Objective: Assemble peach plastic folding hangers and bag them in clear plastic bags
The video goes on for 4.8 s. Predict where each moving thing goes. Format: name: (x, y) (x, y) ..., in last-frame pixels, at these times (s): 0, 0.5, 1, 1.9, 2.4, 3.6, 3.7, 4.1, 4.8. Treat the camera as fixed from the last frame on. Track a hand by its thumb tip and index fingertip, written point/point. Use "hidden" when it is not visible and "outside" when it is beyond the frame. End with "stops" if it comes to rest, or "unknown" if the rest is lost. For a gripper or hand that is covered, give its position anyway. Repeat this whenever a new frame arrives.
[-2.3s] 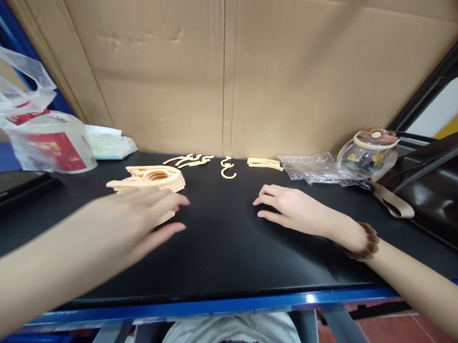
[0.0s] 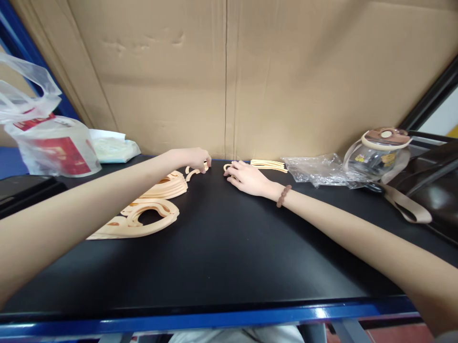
peach plastic hanger hook: (235, 179) (241, 183) (250, 217) (268, 223) stops
peach plastic hanger clip pieces: (198, 171) (199, 167) (208, 186) (244, 215) (245, 215) (240, 222) stops
peach plastic hanger arm: hidden hidden hidden (268, 187) (271, 197) (266, 202) stops
peach plastic hanger arm: hidden hidden hidden hidden hidden hidden (269, 165) (267, 181) (263, 193)
left hand: (203, 171)/(210, 170) (198, 172)/(206, 161) (213, 189)/(207, 193) (249, 216)/(247, 207) (245, 211)/(247, 207) (235, 202)/(245, 205) (235, 201)/(245, 205) (222, 191)/(234, 189) (229, 199)/(241, 193)
right hand: (228, 178)/(226, 178) (246, 188)/(245, 189) (260, 211)/(263, 210) (275, 185)/(276, 188) (270, 192)/(271, 197) (271, 176)/(272, 167) (271, 174)/(271, 167) (273, 181)/(284, 194) (266, 199)/(260, 193)

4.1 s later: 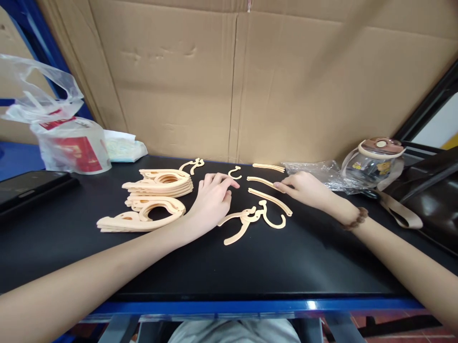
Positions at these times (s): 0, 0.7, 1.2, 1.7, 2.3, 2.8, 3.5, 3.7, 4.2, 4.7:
peach plastic hanger arm: (269, 183) (265, 194) (260, 194) (258, 194) (255, 195) (255, 194) (256, 195) (254, 197) (252, 197) (250, 196)
left hand: (227, 191)/(238, 190) (233, 199)/(244, 193) (236, 199)/(248, 198) (235, 198)/(238, 199) (232, 198)/(230, 202) (232, 198)/(230, 202) (238, 202)/(238, 202) (239, 201)/(238, 204) (239, 198)/(233, 202) (241, 201)/(233, 201)
right hand: (275, 184)/(284, 196) (268, 200)/(262, 194) (266, 200)/(260, 198) (266, 199)/(262, 197) (267, 199)/(263, 197) (267, 198)/(261, 192) (266, 198)/(268, 199) (265, 197)/(270, 199) (263, 199)/(263, 199) (262, 199)/(265, 200)

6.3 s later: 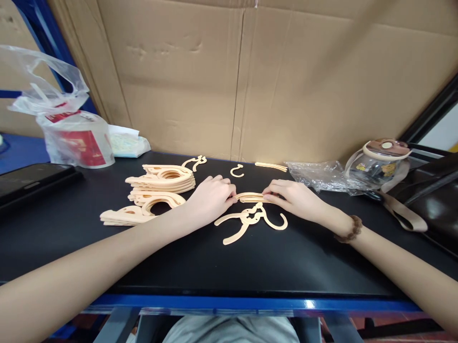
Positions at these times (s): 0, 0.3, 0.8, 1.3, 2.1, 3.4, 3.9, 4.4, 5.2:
peach plastic hanger hook: (270, 224) (270, 224) (270, 224) (270, 224) (270, 224) (276, 191) (270, 190) (269, 188) (268, 185)
peach plastic hanger arm: (251, 194) (250, 193) (248, 190) (254, 184) (240, 182) (228, 195) (227, 194) (228, 200) (226, 199)
left hand: (236, 197)/(233, 201) (232, 189)/(229, 195) (227, 177)/(224, 187) (240, 175)/(231, 182) (251, 184)/(243, 183) (249, 198)/(245, 199) (250, 197)/(247, 197) (259, 210)/(249, 206) (264, 218)/(242, 210)
right hand: (265, 197)/(265, 199) (268, 195)/(262, 196) (269, 193)/(266, 195) (273, 182)/(270, 188) (271, 203)/(271, 203) (286, 191)/(288, 195) (278, 186)/(278, 190) (265, 200)/(258, 202) (264, 196)/(261, 192)

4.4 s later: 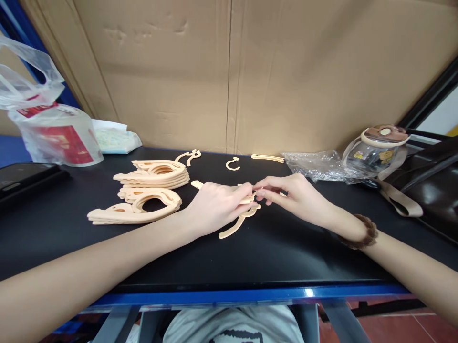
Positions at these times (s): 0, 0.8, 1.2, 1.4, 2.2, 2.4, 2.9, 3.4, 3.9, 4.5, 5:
peach plastic hanger hook: (264, 180) (263, 177) (261, 177) (259, 178) (255, 179) (252, 182) (255, 185) (257, 188) (256, 191) (253, 195) (255, 188)
left hand: (254, 203)/(244, 199) (260, 210)/(238, 203) (262, 206)/(241, 205) (263, 207)/(243, 206) (265, 209)/(247, 206) (265, 208)/(251, 203) (258, 207)/(243, 210) (261, 210)/(234, 215) (260, 212)/(232, 214) (258, 215)/(232, 219) (267, 215)/(244, 212)
right hand: (260, 193)/(254, 195) (259, 188)/(256, 184) (261, 192)/(255, 186) (259, 195)/(252, 188) (257, 197)/(251, 190) (255, 196)/(249, 194) (253, 199)/(252, 205) (252, 203)/(257, 212) (252, 205)/(255, 214) (251, 211)/(254, 218) (254, 202)/(256, 208)

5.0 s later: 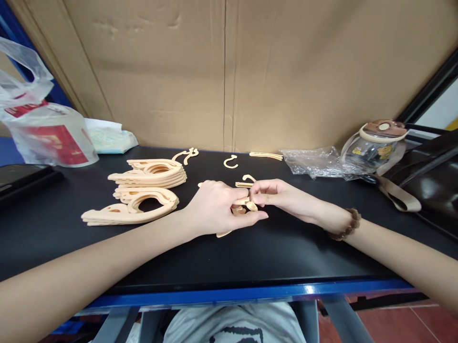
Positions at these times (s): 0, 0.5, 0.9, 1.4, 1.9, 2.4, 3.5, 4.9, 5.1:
peach plastic hanger hook: (253, 186) (255, 181) (251, 189) (251, 191) (255, 186) (255, 183) (262, 173) (240, 164) (240, 168)
peach plastic hanger arm: (245, 185) (245, 185) (245, 185) (245, 185) (245, 185) (245, 185) (245, 185) (280, 176) (269, 175)
peach plastic hanger arm: (224, 194) (224, 194) (225, 195) (227, 197) (225, 196) (224, 196) (216, 191) (217, 212) (219, 213)
left hand: (264, 213)/(241, 210) (266, 211)/(244, 208) (264, 216)/(242, 210) (266, 219)/(242, 213) (262, 214)/(236, 210) (248, 212)/(241, 214) (248, 194)/(248, 191) (244, 179)/(252, 173) (242, 181)/(250, 178)
right hand: (251, 200)/(253, 206) (254, 197)/(254, 202) (250, 201)/(253, 209) (250, 203)/(252, 210) (249, 198)/(249, 202) (253, 193)/(246, 192) (260, 178)/(251, 166) (272, 172)/(262, 171) (267, 177)/(266, 178)

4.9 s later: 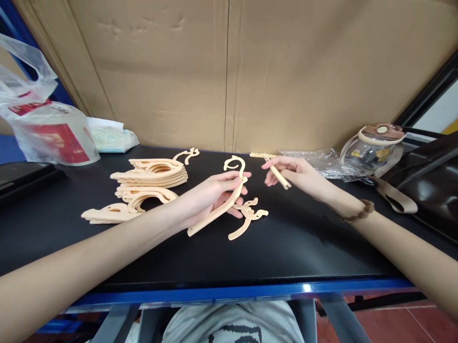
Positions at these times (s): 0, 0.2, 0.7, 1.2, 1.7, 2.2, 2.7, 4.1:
peach plastic hanger hook: (241, 165) (241, 169) (243, 170) (250, 175) (250, 180) (247, 172) (263, 161) (264, 169)
peach plastic hanger arm: (280, 177) (270, 176) (265, 195) (271, 201) (270, 204) (268, 206) (277, 183) hidden
peach plastic hanger arm: (218, 212) (219, 213) (218, 219) (219, 221) (218, 224) (220, 221) (238, 183) hidden
left hand: (245, 180)/(253, 174) (243, 181)/(250, 178) (249, 187)/(254, 186) (252, 188)/(263, 192) (253, 196)/(262, 199) (254, 197)/(258, 201) (237, 185)/(246, 181) (257, 220)/(249, 218)
right hand: (273, 173)/(262, 172) (267, 177)/(266, 178) (265, 196)/(267, 210) (261, 207)/(264, 218) (262, 209)/(267, 220) (256, 206)/(268, 219) (265, 176)/(274, 190) (254, 190)/(251, 193)

